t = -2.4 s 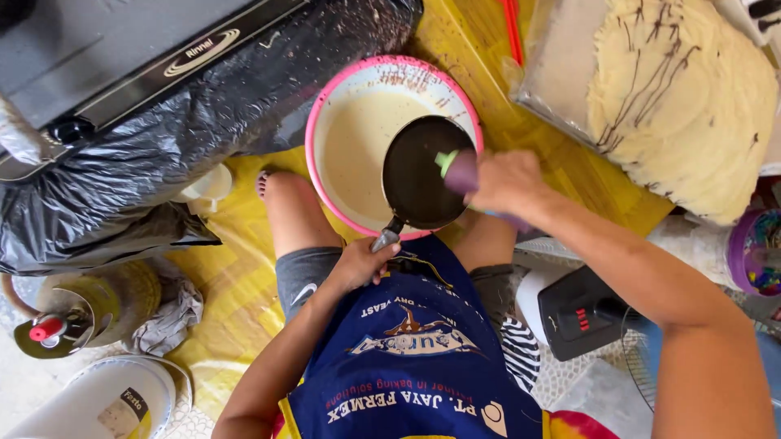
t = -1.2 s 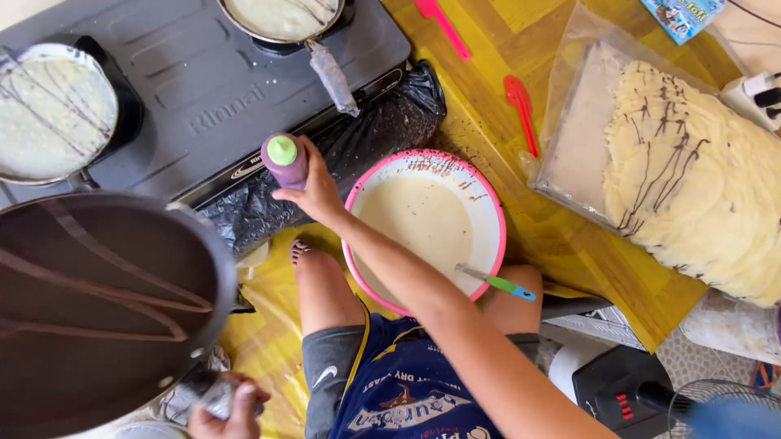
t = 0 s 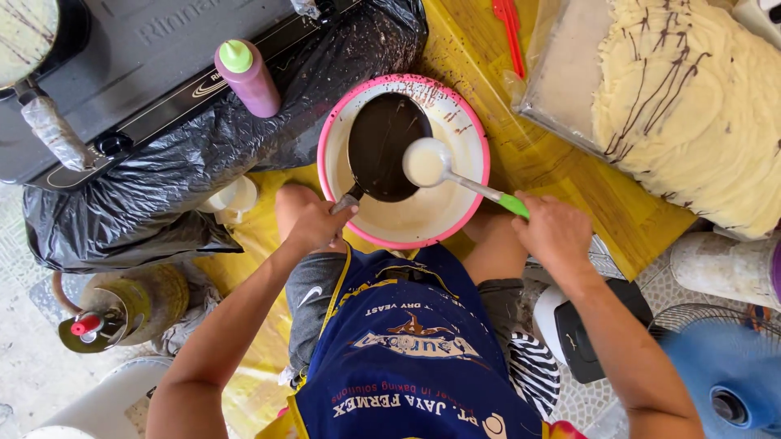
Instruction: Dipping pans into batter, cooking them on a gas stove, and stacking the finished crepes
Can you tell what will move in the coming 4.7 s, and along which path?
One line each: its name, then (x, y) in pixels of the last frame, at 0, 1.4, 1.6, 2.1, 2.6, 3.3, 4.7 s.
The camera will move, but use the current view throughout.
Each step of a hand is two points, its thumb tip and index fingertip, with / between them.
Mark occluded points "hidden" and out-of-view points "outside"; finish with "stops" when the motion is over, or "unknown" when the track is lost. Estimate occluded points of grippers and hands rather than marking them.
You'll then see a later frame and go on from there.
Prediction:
small black frying pan with wrapped handle: (388, 149) (426, 167) (427, 177) (457, 160) (398, 158) (386, 157) outside
small black frying pan with wrapped handle: (305, 7) (305, 7) (305, 7) (305, 7) (305, 7) (305, 7) (550, 116)
ladle with green handle: (464, 182) (462, 150) (460, 163) (495, 151) (497, 160) (442, 206) (483, 211)
left hand: (354, 212)/(337, 222) (397, 202)/(387, 224) (391, 227)/(376, 239) (410, 246)/(404, 253) (365, 234)/(346, 241) (334, 215)/(312, 217) outside
right hand: (518, 219)/(519, 196) (507, 211)/(512, 184) (499, 220)/(507, 197) (537, 220)/(543, 195) (522, 221)/(533, 200) (468, 220)/(471, 222) (568, 216)/(540, 196)

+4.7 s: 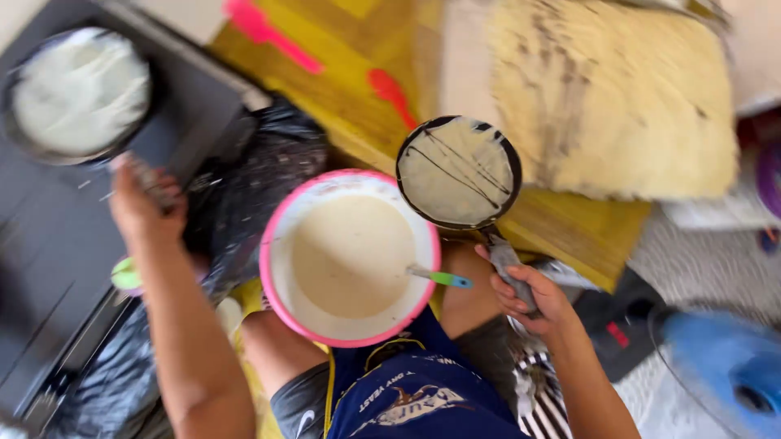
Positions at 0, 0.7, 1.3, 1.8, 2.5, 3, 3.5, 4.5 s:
small black frying pan with wrapped handle: (458, 173) (578, 124) (191, 183) outside (378, 265) (359, 256) (45, 427) (305, 261)
purple squeeze bottle with green cap: (137, 276) (137, 276) (137, 276) (141, 282) (420, 272) (427, 259) (167, 250) (148, 258)
ladle with green handle: (437, 277) (437, 277) (437, 277) (437, 277) (437, 277) (437, 277) (437, 277) (402, 256)
left hand: (118, 160)/(146, 170) (96, 197)/(156, 172) (356, 332)/(323, 295) outside (373, 350)/(369, 365) (352, 351)/(354, 362) outside (307, 352)/(298, 369)
right hand: (513, 269)/(482, 251) (584, 224)/(613, 194) (345, 300)/(317, 310) (156, 310)/(157, 251) (429, 282)/(424, 238) (414, 267)/(430, 221) (180, 278)/(175, 223) (444, 243)/(446, 241)

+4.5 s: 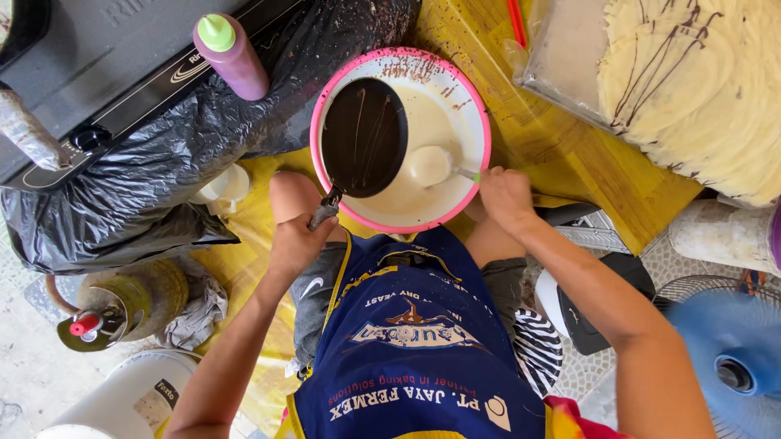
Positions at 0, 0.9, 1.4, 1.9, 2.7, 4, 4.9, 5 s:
small black frying pan with wrapped handle: (364, 137) (357, 104) (365, 96) (415, 147) (460, 139) (425, 128) (397, 118) (393, 126)
ladle with green handle: (454, 171) (445, 124) (441, 125) (455, 141) (469, 143) (508, 157) (433, 199) (436, 202)
left hand: (335, 224)/(319, 239) (334, 175)/(329, 198) (369, 205)/(373, 218) (380, 191)/(370, 212) (400, 229)/(393, 242) (371, 217)/(363, 233) (329, 192)/(308, 193) (323, 189)/(311, 190)
right hand: (489, 179)/(490, 179) (508, 182)/(499, 152) (518, 188)/(505, 159) (501, 199)/(504, 170) (524, 210)/(522, 182) (543, 229)/(554, 211) (461, 218)/(454, 213) (456, 219)/(457, 208)

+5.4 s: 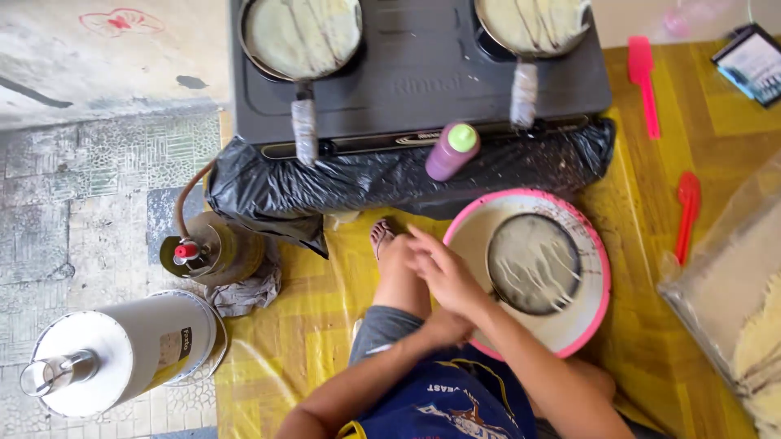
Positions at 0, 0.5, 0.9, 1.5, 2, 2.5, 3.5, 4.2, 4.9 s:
small black frying pan with wrapped handle: (533, 263) (526, 130) (296, 16) hidden hidden (352, 153) stops
small black frying pan with wrapped handle: (301, 30) outside (550, 89) outside outside (578, 154) (489, 253) (565, 299) (394, 180)
purple squeeze bottle with green cap: (451, 151) (451, 151) (451, 151) (451, 151) (451, 151) (484, 204) (564, 337) (636, 397) (495, 162)
ladle with green handle: (526, 344) (537, 357) (546, 367) stops
left hand: (471, 323)/(465, 325) (443, 226)/(440, 232) (304, 100)/(314, 121) (315, 188)/(343, 216) (362, 223)/(375, 250) (544, 356)/(539, 316) (437, 336)/(421, 340) (499, 364)/(485, 362) (373, 305)/(359, 306)
right hand: (425, 256)/(413, 234) (316, 63)/(299, 69) (590, 253)/(551, 215) outside outside (557, 316)/(530, 308) (529, 333)/(556, 292) (611, 392)/(639, 371) (480, 177)/(539, 154)

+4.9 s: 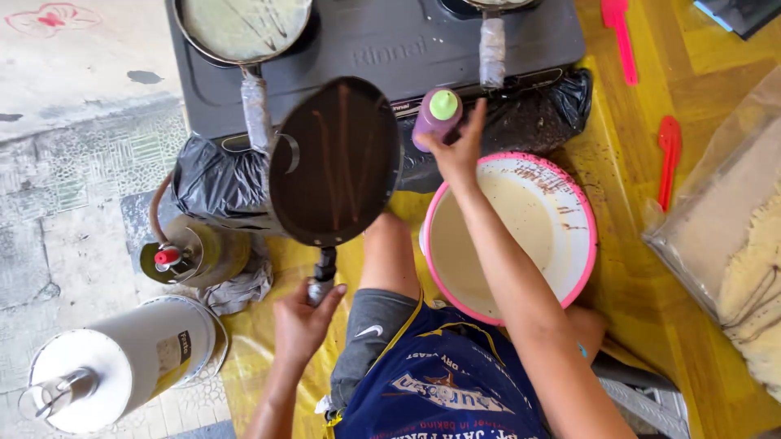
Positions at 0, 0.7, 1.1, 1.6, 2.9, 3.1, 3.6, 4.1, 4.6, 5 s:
small black frying pan with wrapped handle: (334, 161) (572, 255) (528, 232) (467, 217) (500, 193) (525, 179) (544, 254) (556, 261) (498, 219) (497, 231)
purple squeeze bottle with green cap: (437, 118) (407, 112) stops
ladle with green handle: (533, 309) (533, 309) (533, 309) (527, 271) (586, 247) (580, 270) (578, 270) (605, 272) (557, 285) (515, 288)
left hand: (342, 292)/(329, 295) (492, 331)/(468, 325) (464, 308)/(437, 318) (415, 285)/(389, 283) (459, 276)/(455, 288) (483, 272)/(476, 282) (487, 296)/(467, 303) (481, 319)/(466, 326) (432, 268)/(412, 259) (413, 262)/(410, 264)
right hand: (425, 137)/(480, 100) (656, 392)/(668, 393) (584, 430)/(618, 424) (556, 299)/(558, 296) (635, 337)/(642, 310) (633, 363)/(637, 337) (600, 347)/(615, 328) (617, 355)/(640, 336) (579, 339)/(587, 320) (539, 320)/(537, 313)

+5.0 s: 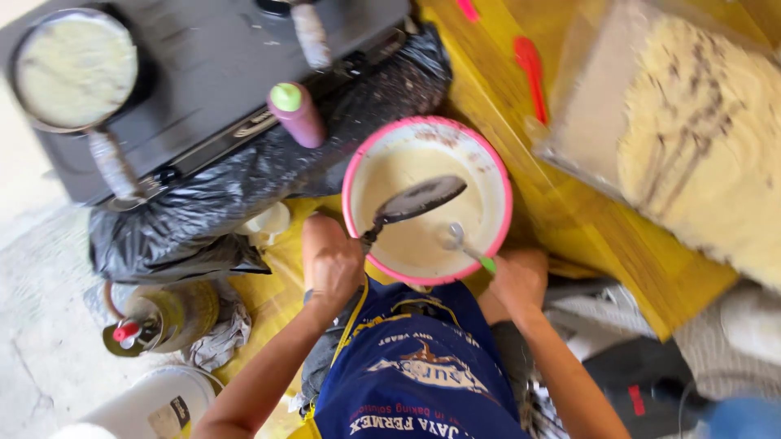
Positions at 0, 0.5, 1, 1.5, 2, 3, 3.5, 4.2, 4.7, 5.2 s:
small black frying pan with wrapped handle: (310, 30) (310, 30) outside (608, 133) outside (776, 49) (421, 34) (155, 112) (225, 219) (413, 210)
small black frying pan with wrapped handle: (421, 199) (412, 175) (364, 23) outside outside stops
purple squeeze bottle with green cap: (297, 115) (297, 115) (297, 115) (297, 115) (297, 115) (297, 115) (297, 115) (297, 115) (310, 106) (452, 188)
ladle with green handle: (470, 251) (499, 261) stops
left hand: (349, 248)/(349, 252) (378, 253)/(365, 257) (371, 119)/(370, 142) (317, 20)/(333, 38) (417, 189)/(444, 214) (447, 233)/(455, 244) (461, 209)/(453, 186) (259, 245)/(268, 243) (280, 319)/(287, 325) (402, 289)/(397, 305)
right hand: (496, 275)/(494, 269) (448, 133)/(449, 118) outside (618, 246)/(602, 242) (665, 310)/(680, 293) (755, 134)/outside (481, 169)/(450, 188) (574, 100)/(591, 86) (293, 126)/(322, 81) (459, 217)/(466, 176)

